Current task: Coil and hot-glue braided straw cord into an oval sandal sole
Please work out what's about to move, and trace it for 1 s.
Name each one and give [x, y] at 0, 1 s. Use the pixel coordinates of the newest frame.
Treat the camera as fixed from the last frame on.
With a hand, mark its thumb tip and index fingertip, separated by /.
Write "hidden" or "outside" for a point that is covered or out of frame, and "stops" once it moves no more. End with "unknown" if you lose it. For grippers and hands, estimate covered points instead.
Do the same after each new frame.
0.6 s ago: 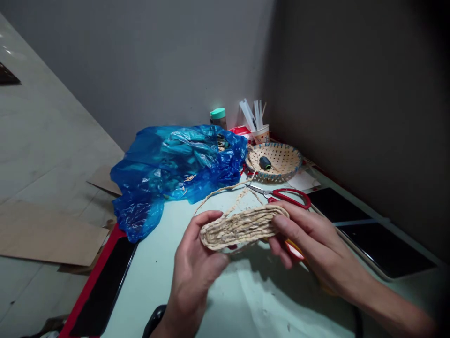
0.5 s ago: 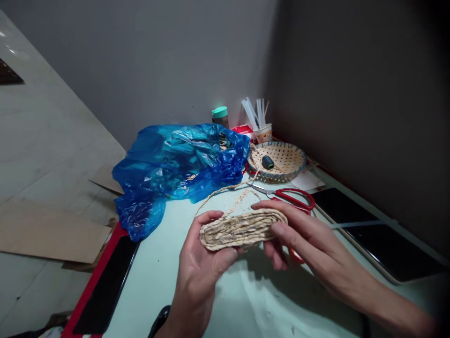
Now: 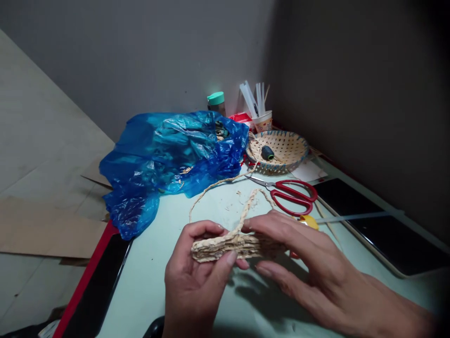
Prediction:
right hand: [261, 261]/[247, 234] [257, 271]/[246, 234]

